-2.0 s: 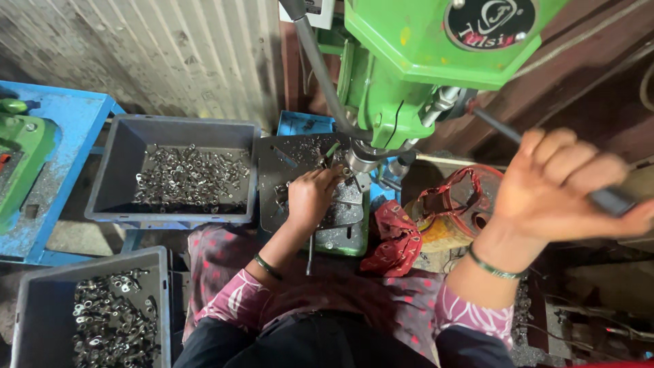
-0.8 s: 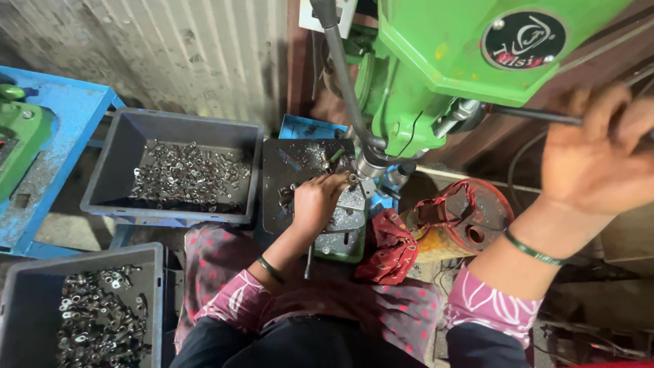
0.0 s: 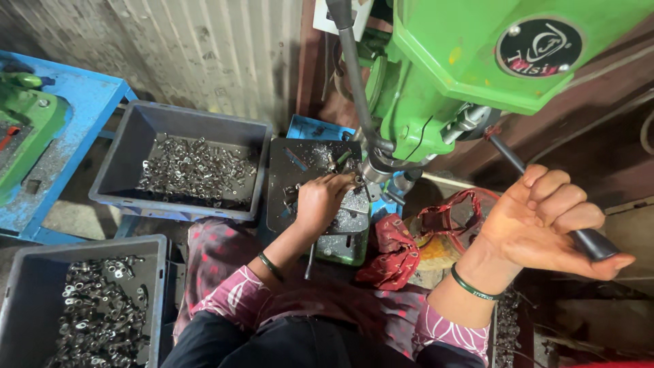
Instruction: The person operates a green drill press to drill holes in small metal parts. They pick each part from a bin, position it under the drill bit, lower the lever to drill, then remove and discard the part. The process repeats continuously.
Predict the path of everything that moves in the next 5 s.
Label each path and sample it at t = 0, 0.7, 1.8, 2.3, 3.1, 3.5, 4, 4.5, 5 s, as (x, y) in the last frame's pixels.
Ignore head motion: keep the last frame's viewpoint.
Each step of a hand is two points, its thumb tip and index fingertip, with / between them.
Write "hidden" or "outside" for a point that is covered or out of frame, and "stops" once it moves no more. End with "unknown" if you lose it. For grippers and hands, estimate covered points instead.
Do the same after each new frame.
black drill press feed lever: (542, 187) (574, 121) (586, 111) (587, 115) (566, 149) (562, 161) (544, 195) (543, 193) (597, 65)
small metal part with holes: hidden hidden (328, 170) (357, 182) (360, 184) (356, 184) (357, 183) (357, 181) (358, 178)
left hand: (353, 187)/(350, 179) (352, 185)/(353, 177) (323, 176)/(321, 165) (365, 190)/(356, 178) (359, 190)/(351, 186) (356, 191)/(349, 184) (355, 190)/(350, 181) (354, 189)/(350, 180) (354, 173)/(344, 183)
right hand: (636, 264)/(557, 232) outside/(634, 155) outside/(642, 150) outside/(645, 147) outside/(607, 197) outside/(603, 207) (652, 272)/(570, 234) (635, 276)/(562, 234) outside/(651, 100)

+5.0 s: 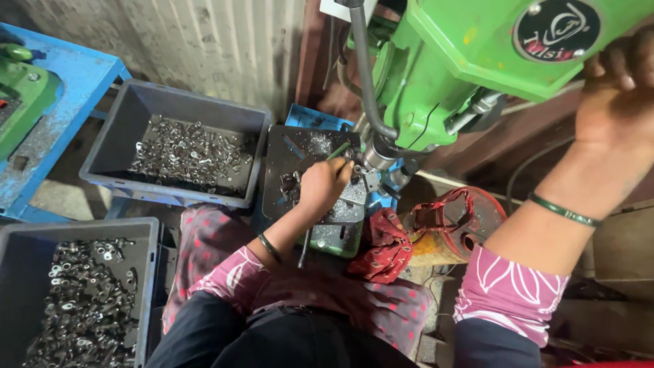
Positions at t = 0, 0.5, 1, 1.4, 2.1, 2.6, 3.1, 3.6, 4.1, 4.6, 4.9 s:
black drill press feed lever: (598, 67) (608, 75) (598, 87) (550, 180) (558, 174) (603, 88) (598, 86) (598, 92) (595, 97) (590, 97) (588, 97)
small metal part with holes: hidden hidden hidden hidden hidden hidden hidden hidden hidden (296, 158) (333, 165)
left hand: (351, 165)/(341, 174) (346, 180)/(344, 173) (348, 181)/(351, 169) (351, 196)/(350, 162) (339, 184)/(342, 158) (283, 153)/(265, 136) (341, 157)/(344, 153) (342, 156)/(356, 150) (298, 181)/(296, 171) (302, 173)/(296, 157) (339, 178)/(335, 165)
right hand: outside/(647, 105) outside/(651, 96) outside/(647, 115) (647, 255)/(571, 226) outside/(595, 208) outside/(648, 118) outside/(646, 115) outside/(643, 109) (648, 99)/(631, 87) outside/(633, 114) outside/(637, 122)

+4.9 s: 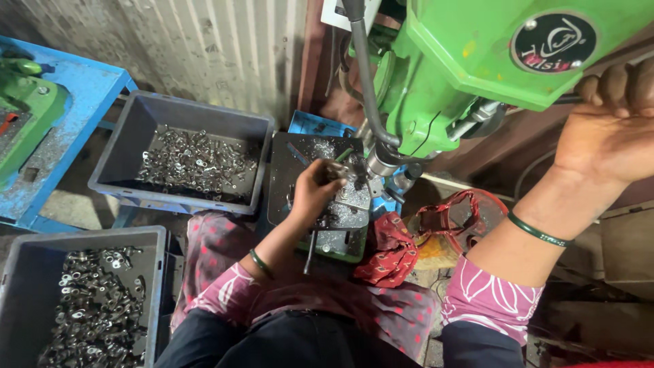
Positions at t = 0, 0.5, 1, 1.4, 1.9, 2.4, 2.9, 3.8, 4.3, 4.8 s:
black drill press feed lever: (591, 98) (572, 112) (545, 185) (542, 192) (597, 81) (600, 91) (561, 180) (589, 127) (598, 105) (611, 110)
small metal part with holes: (336, 171) (357, 178) (358, 179) (357, 177) (358, 178) (360, 180) (358, 182) (348, 176) hidden hidden
left hand: (343, 183)/(338, 170) (361, 189)/(350, 176) (360, 189)/(349, 177) (353, 185)/(349, 177) (348, 177)/(341, 180) (350, 186)/(351, 177) (349, 192)/(353, 171) (335, 174)/(336, 169) (316, 195)/(305, 187) (326, 182)/(323, 171)
right hand: outside/(641, 122) outside/(629, 147) (643, 271)/(570, 229) (637, 273)/(565, 230) outside outside outside/(586, 220) outside/(647, 155) outside/(644, 142) outside

